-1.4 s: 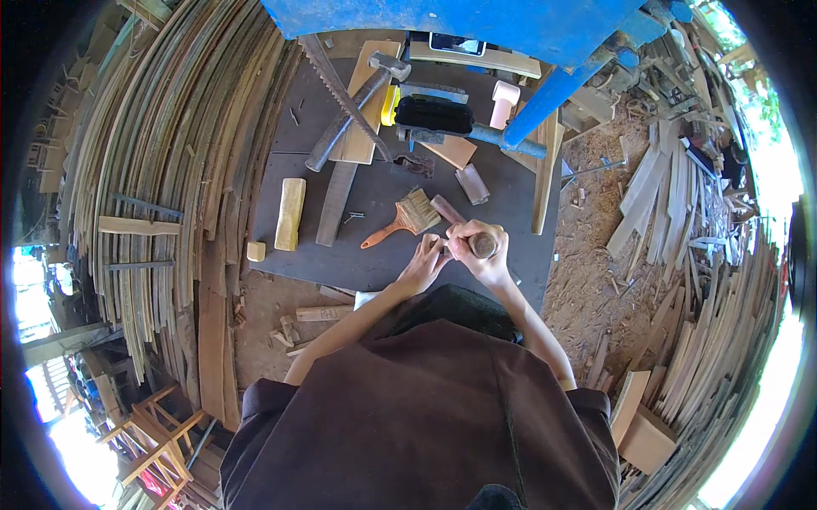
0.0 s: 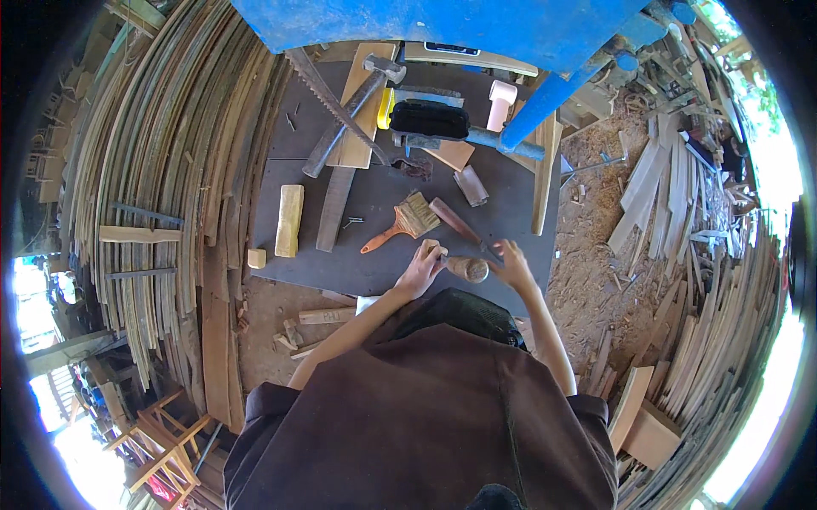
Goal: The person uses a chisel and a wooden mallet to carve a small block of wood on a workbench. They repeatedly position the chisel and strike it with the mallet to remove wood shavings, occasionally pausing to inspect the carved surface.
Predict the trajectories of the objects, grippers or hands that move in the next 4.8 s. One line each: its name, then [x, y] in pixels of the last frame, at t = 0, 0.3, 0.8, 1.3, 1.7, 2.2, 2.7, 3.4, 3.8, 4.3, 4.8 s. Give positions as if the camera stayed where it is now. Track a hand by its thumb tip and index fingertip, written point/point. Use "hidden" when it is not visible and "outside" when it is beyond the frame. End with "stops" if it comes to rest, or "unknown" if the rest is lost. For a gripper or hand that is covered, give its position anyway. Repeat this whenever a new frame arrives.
wooden mallet: [460, 226] [459, 223] [511, 263] [464, 284] [447, 311] [478, 342] [492, 297] [338, 293] [352, 298] [360, 303] [366, 278]
right hand: [484, 263]/[495, 244] [484, 251]/[488, 244] [538, 295]/[541, 289] [539, 316]/[544, 308] [536, 324]/[542, 312] [548, 330]/[555, 320] [533, 320]/[543, 303] [465, 282]/[466, 256] [468, 284]/[463, 257] [465, 282]/[460, 255] [468, 271]/[465, 246]

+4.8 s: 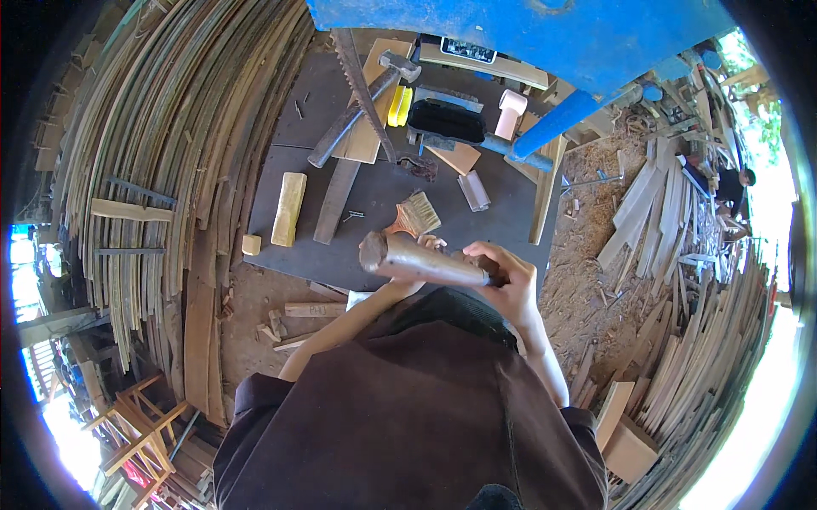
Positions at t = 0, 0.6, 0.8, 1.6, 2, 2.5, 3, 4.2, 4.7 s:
wooden mallet: [429, 264] [439, 256] [493, 215] [567, 227] [569, 233] [587, 243] [614, 243] [577, 237] [568, 232]
wood-handled chisel: [465, 256] [477, 250] [475, 248] [498, 258] [500, 258] [510, 262] [515, 268] [499, 274] [497, 272]
small carved wood block: [433, 242] [434, 249] [435, 251] [432, 251] [432, 249] [431, 249] [428, 249] [416, 254] [423, 246]
left hand: [443, 262]/[441, 243] [433, 261]/[434, 252] [442, 262]/[441, 249] [443, 262]/[442, 247] [444, 263]/[443, 246] [442, 260]/[441, 238] [419, 259]/[429, 228] [423, 261]/[411, 228] [432, 248]/[430, 227]
right hand: [471, 273]/[472, 248] [478, 268]/[480, 239] [501, 247]/[505, 226] [542, 259]/[536, 252] [546, 260]/[540, 253] [556, 270]/[553, 259] [567, 284]/[566, 267] [526, 287]/[532, 272] [521, 285]/[525, 270]

